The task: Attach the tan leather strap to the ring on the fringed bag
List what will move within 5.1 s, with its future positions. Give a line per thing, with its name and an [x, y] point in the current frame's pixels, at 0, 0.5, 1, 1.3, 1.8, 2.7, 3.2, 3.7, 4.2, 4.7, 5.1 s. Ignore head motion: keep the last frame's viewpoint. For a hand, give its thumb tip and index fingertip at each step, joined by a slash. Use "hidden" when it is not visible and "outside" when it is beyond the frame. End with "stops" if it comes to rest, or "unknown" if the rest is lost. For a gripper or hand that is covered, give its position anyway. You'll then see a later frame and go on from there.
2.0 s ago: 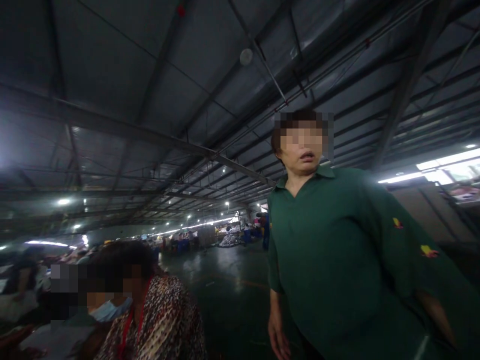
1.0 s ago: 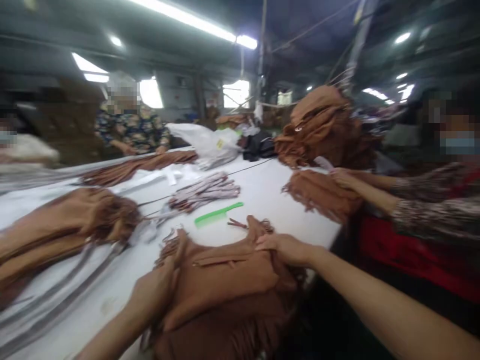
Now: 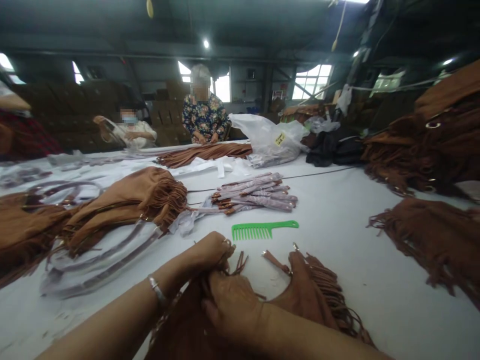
tan fringed suede bag: [259, 325] [224, 280] [259, 322] outside [235, 355] [242, 354] stops
plastic-wrapped tan leather strap: hidden hidden hidden [294, 275] [308, 281] [334, 290] hidden hidden hidden hidden hidden
left hand: [237, 248]/[231, 260] [226, 254]/[229, 263] [219, 248]/[219, 259] [223, 250]/[222, 260] [221, 252]/[218, 253] [226, 260]/[218, 238] [229, 273]/[228, 253] [224, 268]/[220, 251] [224, 267]/[221, 253] [229, 272]/[229, 260] [226, 268]/[229, 258]

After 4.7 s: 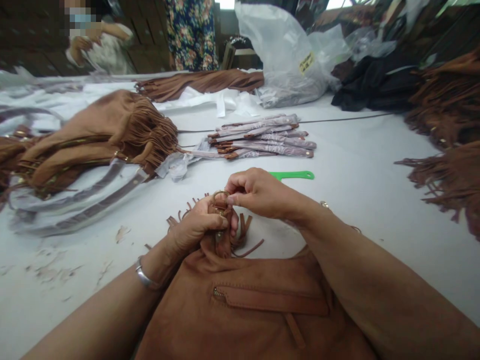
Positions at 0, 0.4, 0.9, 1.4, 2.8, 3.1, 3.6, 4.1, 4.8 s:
tan fringed suede bag: [247, 313] [247, 314] [246, 314] [246, 315] [250, 307] [248, 318] [248, 315] [249, 311] [251, 301]
plastic-wrapped tan leather strap: hidden hidden hidden hidden hidden [296, 219] [295, 220] [294, 220] [315, 223]
left hand: [230, 224]/[230, 211] [226, 220]/[231, 209] [227, 221]/[232, 210] [237, 218]/[229, 206] [236, 207]/[221, 189] [242, 220]/[232, 192] [225, 193]/[220, 188] [235, 197]/[225, 183] [231, 199]/[218, 188]
right hand: [224, 199]/[228, 201] [218, 195]/[225, 200] [218, 191]/[228, 198] [230, 193]/[226, 194] [219, 190]/[232, 196] [232, 190]/[247, 199] [223, 185]/[236, 193] [235, 176]/[238, 187] [236, 184]/[239, 188]

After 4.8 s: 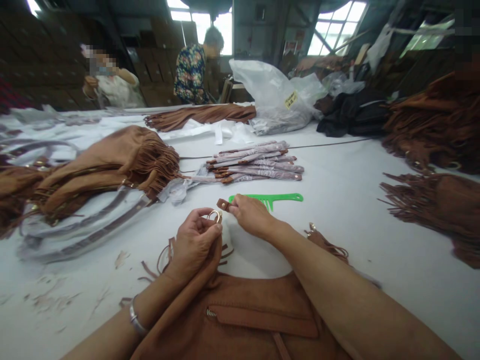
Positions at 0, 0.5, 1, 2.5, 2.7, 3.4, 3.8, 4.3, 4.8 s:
tan fringed suede bag: [240, 327] [241, 327] [240, 330] [233, 312] [236, 304] [238, 322] [239, 334] [242, 345] [243, 343]
plastic-wrapped tan leather strap: [300, 245] [276, 241] [279, 238] [264, 241] [263, 243] [275, 246] [276, 249] [301, 256] [317, 264]
left hand: [223, 224]/[212, 213] [217, 221]/[210, 209] [222, 224]/[213, 214] [223, 225]/[214, 217] [223, 225]/[216, 219] [228, 229]/[218, 219] [224, 230]/[216, 222] [223, 240]/[220, 228] [228, 244]/[225, 229]
right hand: [228, 209]/[231, 212] [222, 210]/[222, 213] [226, 211]/[224, 210] [219, 219]/[225, 221] [221, 220]/[224, 222] [223, 223]/[228, 223] [221, 223]/[226, 223] [234, 203]/[232, 224] [240, 217]/[241, 221]

